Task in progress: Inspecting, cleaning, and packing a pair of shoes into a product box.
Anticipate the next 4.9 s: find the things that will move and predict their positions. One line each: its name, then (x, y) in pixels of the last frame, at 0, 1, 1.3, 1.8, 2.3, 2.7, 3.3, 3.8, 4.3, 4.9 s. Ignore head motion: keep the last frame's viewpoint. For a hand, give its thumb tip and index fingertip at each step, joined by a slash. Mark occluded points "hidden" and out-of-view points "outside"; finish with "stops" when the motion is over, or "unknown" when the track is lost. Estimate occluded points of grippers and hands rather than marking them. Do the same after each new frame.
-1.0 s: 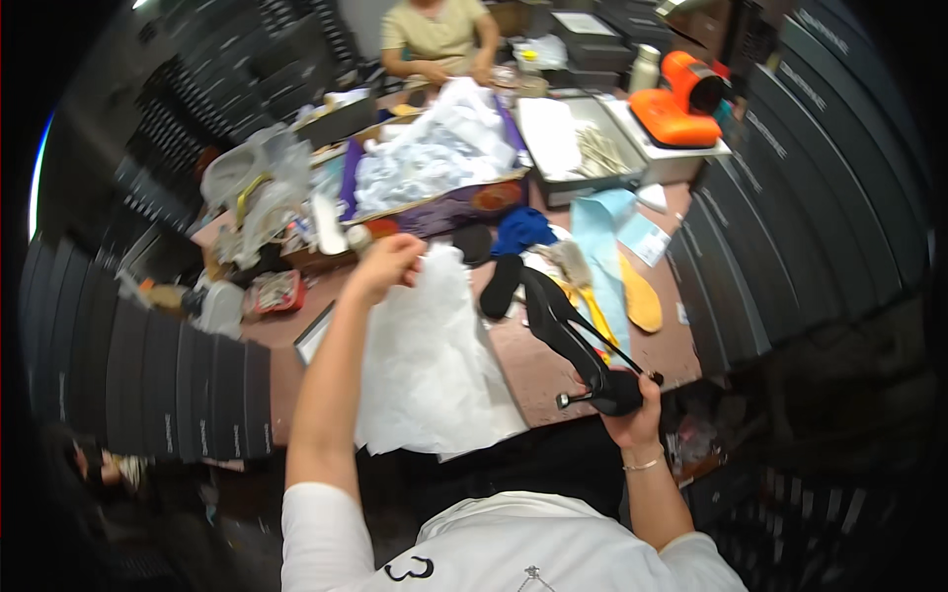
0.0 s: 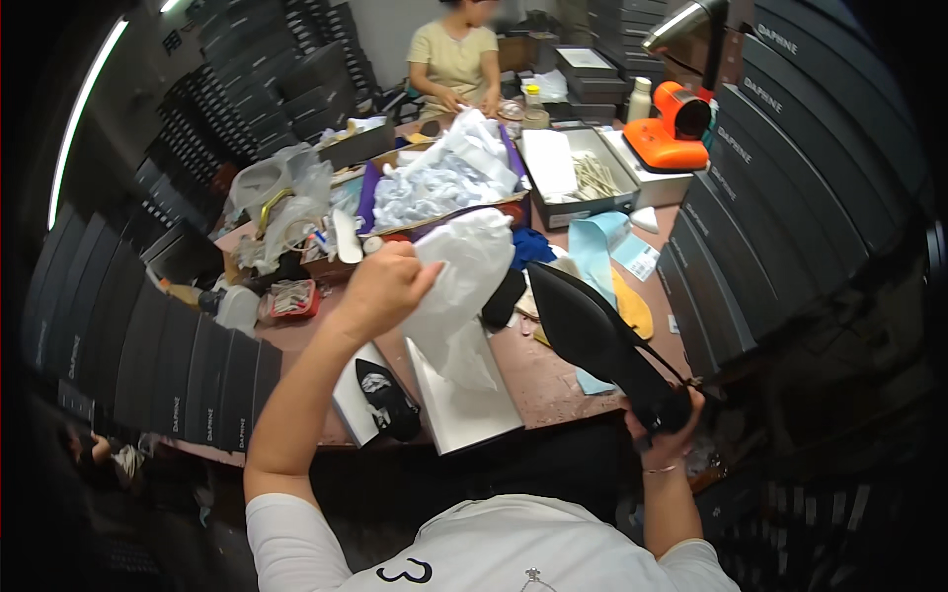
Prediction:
black high-heeled shoe: (604, 346) (503, 429) (534, 374) (526, 381) (502, 384) (480, 373) (471, 366) (455, 389) (443, 411) (573, 341)
white translucent shoe bag: (462, 281) (474, 353) (475, 318) (464, 310) (467, 339) (478, 354) (493, 360) (490, 385) (477, 429) (603, 350)
left hand: (434, 268)/(413, 282) (507, 395)/(509, 380) (411, 394)/(406, 385) (479, 332)/(486, 314) (480, 403)/(481, 394) (494, 419)/(499, 413) (463, 410)/(455, 398) (435, 420)/(434, 417) (422, 447)/(448, 428) (444, 343)/(436, 330)
right hand: (694, 386)/(656, 381) (524, 458)/(519, 437) (599, 374)/(568, 376) (591, 382)/(560, 383) (531, 388)/(519, 370) (506, 385)/(495, 373) (468, 412)/(465, 386) (512, 426)/(474, 388) (483, 501)/(469, 498) (589, 372)/(577, 340)

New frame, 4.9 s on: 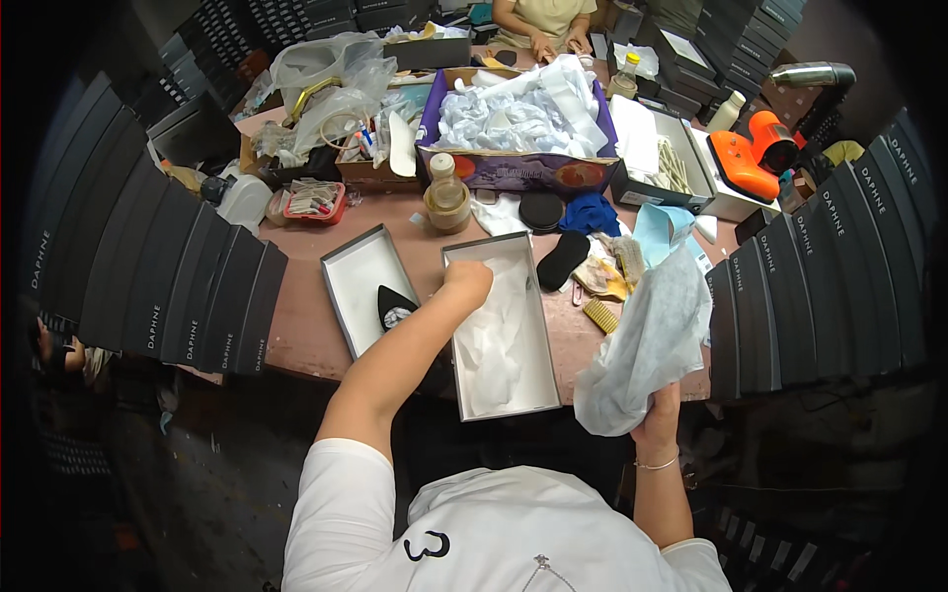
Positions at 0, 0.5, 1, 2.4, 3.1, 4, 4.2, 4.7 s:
black high-heeled shoe: (652, 337) (488, 333) (495, 345) hidden hidden hidden hidden hidden
black high-heeled shoe: (396, 311) (396, 311) (375, 360) (480, 376) (496, 382) (499, 353) (526, 294) (472, 332)
white translucent shoe bag: (646, 343) (502, 335) (524, 372) (524, 372) (524, 372) (524, 372) hidden hidden
white translucent shoe bag: (493, 337) (331, 164) (320, 264) (377, 347) (493, 371) (483, 358) (517, 292) (463, 336)
open gray shoe box: (501, 326) (501, 326) (501, 326) (501, 326) (501, 326) (501, 326) (501, 326) (460, 350)
left hand: (485, 287)/(479, 270) (256, 200)/(254, 199) (283, 269)/(262, 244) (426, 335)/(427, 322) (530, 482)/(547, 475) (397, 373)/(366, 307) (479, 309)/(454, 285) (494, 355)/(457, 321)
right hand: (664, 376)/(650, 336) (493, 367)/(508, 324) (428, 395)/(420, 368) (578, 339)/(546, 346) (525, 414)/(523, 381) (525, 428)/(518, 367) (512, 371)/(530, 316) (595, 283)/(602, 261)

